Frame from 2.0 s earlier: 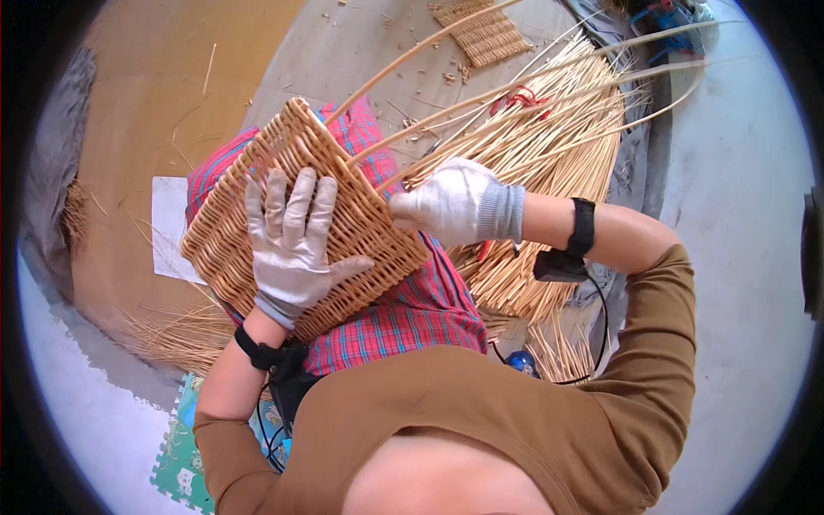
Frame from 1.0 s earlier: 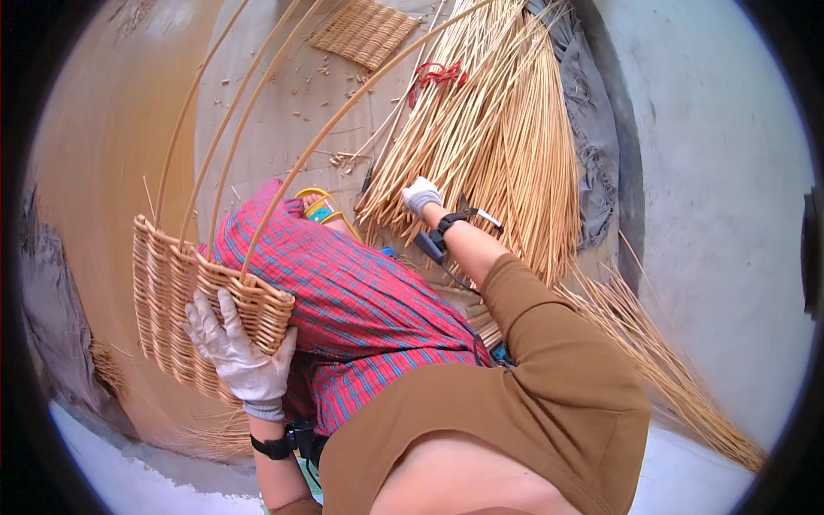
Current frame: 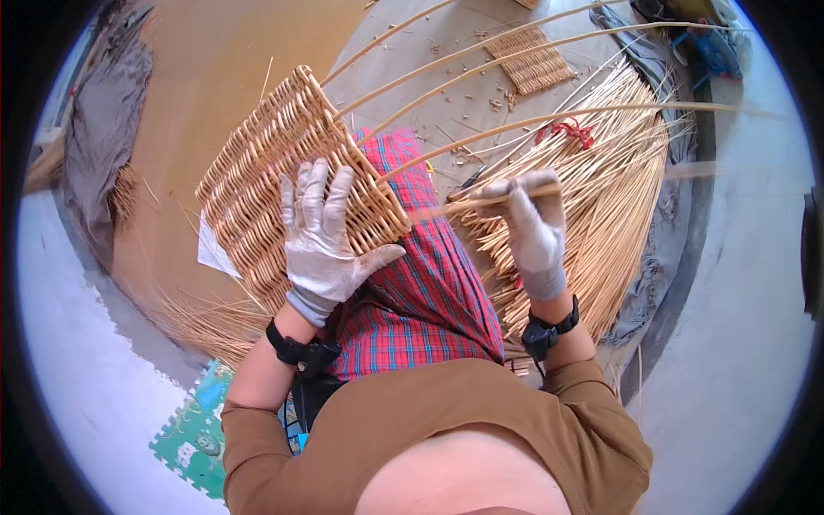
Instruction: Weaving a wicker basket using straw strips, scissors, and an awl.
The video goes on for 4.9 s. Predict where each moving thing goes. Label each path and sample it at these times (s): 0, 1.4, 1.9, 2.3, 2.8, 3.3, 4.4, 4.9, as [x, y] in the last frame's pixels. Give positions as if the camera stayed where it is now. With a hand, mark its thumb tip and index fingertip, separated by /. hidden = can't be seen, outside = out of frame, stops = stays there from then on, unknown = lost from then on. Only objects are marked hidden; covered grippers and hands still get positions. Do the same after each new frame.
woven wicker panel with long stakes: [296, 191] [291, 184] [299, 187] [312, 203] [326, 219] [321, 226] [322, 169] [324, 175]
long straw strip: [566, 115] [573, 129] [551, 122] [539, 96] outside outside [336, 15] [403, 13]
long straw strip: [554, 188] [579, 135] [547, 140] [528, 129] outside outside [347, 23] [420, 20]
awl with wooden handle: hidden hidden hidden hidden hidden hidden [537, 110] [452, 158]
small dark knife: [469, 182] hidden hidden hidden hidden [508, 145] hidden hidden
left hand: [400, 251]/[344, 168] [402, 250]/[350, 166] [364, 247]/[385, 183] [372, 247]/[389, 185] [388, 165]/[386, 129] [385, 149]/[377, 118] [349, 171]/[342, 145] [372, 159]/[377, 124]
right hand: [509, 195]/[522, 184] [435, 215]/[418, 209] [490, 212]/[487, 202] [448, 196]/[459, 192] [449, 216]/[453, 213] [512, 165]/[516, 156] [506, 124]/[522, 115] [451, 172]/[441, 160]

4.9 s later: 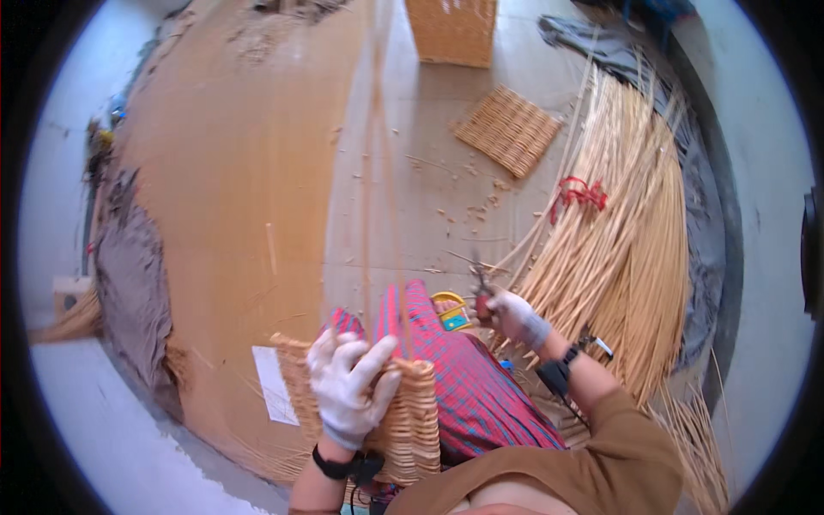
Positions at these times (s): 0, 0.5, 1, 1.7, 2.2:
woven wicker panel with long stakes: [360, 406] [377, 422] [370, 417] [370, 414] [381, 407]
long straw strip: [369, 193] [389, 122] [362, 106] [358, 89] [374, 167]
long straw strip: [390, 193] [404, 144] [374, 134] [363, 119] [359, 119]
left hand: [399, 371]/[391, 342] [410, 353]/[403, 327] [395, 347]/[387, 323] [398, 342]/[389, 319] [414, 343]/[401, 316]

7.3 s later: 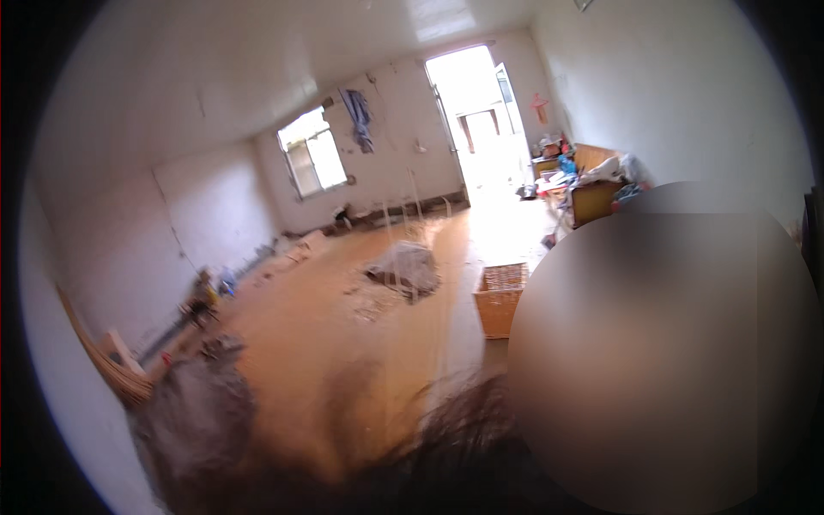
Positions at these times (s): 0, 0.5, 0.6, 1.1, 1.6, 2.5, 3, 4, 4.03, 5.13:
woven wicker panel with long stakes: [309, 512] [414, 505] outside outside outside [428, 511] stops
long straw strip: hidden [437, 350] [437, 360] [431, 369] [432, 377] [432, 392] [435, 396] [442, 404] [442, 405] [447, 413]
long straw strip: hidden [434, 340] [438, 370] [433, 363] [435, 372] [438, 389] [443, 395] [453, 406] [454, 406] [459, 411]
left hand: [511, 421]/[501, 417] [441, 465]/[437, 459] [445, 468]/[441, 462] [444, 468]/[440, 459] [443, 463]/[439, 457] [455, 457]/[451, 452] [456, 457]/[451, 451] [448, 488]/[444, 467] [448, 488]/[445, 468] [467, 512]/[453, 472]

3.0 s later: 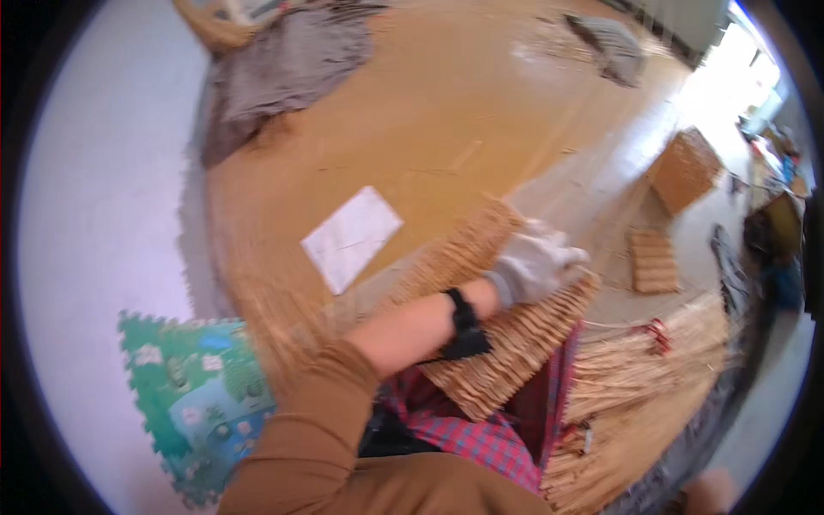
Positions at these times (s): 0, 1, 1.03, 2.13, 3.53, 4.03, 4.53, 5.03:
woven wicker panel with long stakes: [496, 309] [497, 311] [497, 311] [500, 309] [510, 297] [507, 305] [505, 312] [510, 316]
long straw strip: [623, 182] [617, 198] [616, 199] [608, 212] [607, 211] [593, 195] [578, 179] [586, 169]
long straw strip: [632, 191] [625, 213] [624, 214] [620, 222] [618, 231] [600, 212] [581, 192] [586, 185]
awl with wooden handle: hidden [575, 372] [575, 372] [584, 372] [583, 354] [575, 358] [555, 352] [552, 356]
left hand: [582, 273]/[578, 260] [539, 301]/[559, 273] [538, 303]/[559, 274] [529, 351]/[558, 285] [534, 350]/[563, 290] [526, 346]/[556, 285] [516, 333]/[537, 261] [515, 334]/[533, 260]
right hand: [725, 413]/[715, 422] [574, 405]/[576, 368] [575, 404]/[575, 368] [585, 398]/[581, 366] [585, 370]/[571, 337] [579, 384]/[547, 341] [565, 391]/[562, 393] [584, 364]/[583, 370]

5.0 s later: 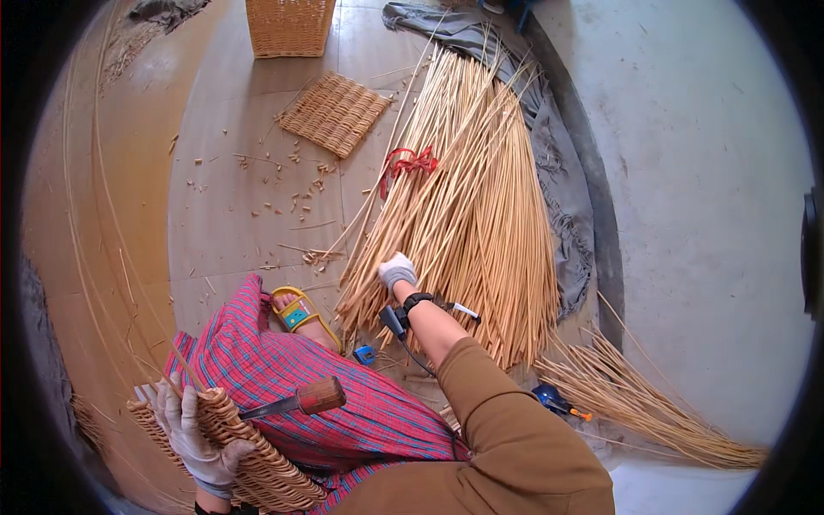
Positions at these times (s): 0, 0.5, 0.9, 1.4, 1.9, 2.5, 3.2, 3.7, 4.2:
woven wicker panel with long stakes: [229, 451] [224, 447] [223, 453] [220, 453] [219, 444] [220, 446] [227, 451] [225, 449] [219, 435]
long straw strip: [109, 245] [123, 212] [136, 184] [127, 230] [132, 228] [132, 230] [130, 266] [134, 274] [148, 271]
long straw strip: [126, 251] [138, 222] [150, 197] [143, 218] [144, 205] [147, 212] [149, 248] [152, 255] [175, 249]
awl with wooden handle: [299, 400] [301, 393] [324, 391] [314, 393] [289, 373] [322, 361] [345, 421] [335, 416] [330, 413]
long straw strip: [431, 193] [445, 211] [497, 368] [460, 338] [410, 317] [418, 378] [433, 345] [421, 347] [417, 363]
left hand: [252, 445]/[182, 384] [250, 440]/[181, 377] [269, 437]/[203, 383] [266, 429]/[196, 373] [272, 427]/[203, 365] [270, 423]/[198, 364] [293, 451]/[219, 390] [293, 452]/[215, 389] [297, 458]/[228, 392]
right hand: [378, 260]/[386, 261] [410, 261]/[409, 260] [337, 389]/[344, 379] [393, 359]/[404, 345] [294, 374]/[270, 377] [315, 374]/[315, 357] [382, 435]/[332, 420] [368, 426]/[325, 421] [356, 423]/[319, 420]

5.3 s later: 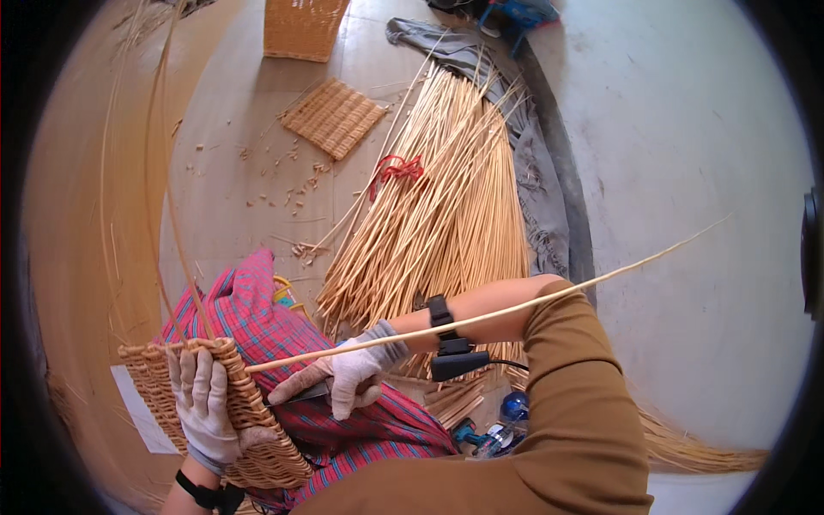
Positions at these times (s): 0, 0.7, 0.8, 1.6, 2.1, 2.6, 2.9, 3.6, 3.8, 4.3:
woven wicker panel with long stakes: [212, 412] [220, 414] [220, 413] [220, 410] [217, 411] [213, 407] [212, 395] [222, 405] stops
awl with wooden handle: [312, 389] [286, 368] [289, 368] [294, 367] [299, 377] [300, 385] [300, 377] [302, 372] stops
long straw strip: [496, 313] [460, 247] [472, 247] [471, 241] [472, 277] [503, 310] [485, 281] [494, 265] [485, 260] [466, 256]
left hand: [276, 438]/[217, 365] [246, 422]/[183, 358] [245, 424]/[183, 357] [249, 423]/[186, 354] [255, 431]/[187, 362] [252, 438]/[183, 364] [255, 429]/[195, 360] stops
right hand: [347, 420]/[277, 399] [389, 324]/[385, 323] [396, 312]/[393, 313] [388, 292]/[400, 290] [330, 264]/[353, 247] [352, 254]/[360, 253] [355, 258]/[360, 258] [390, 277]/[396, 265] [396, 276]/[413, 264] [400, 272]/[408, 266]

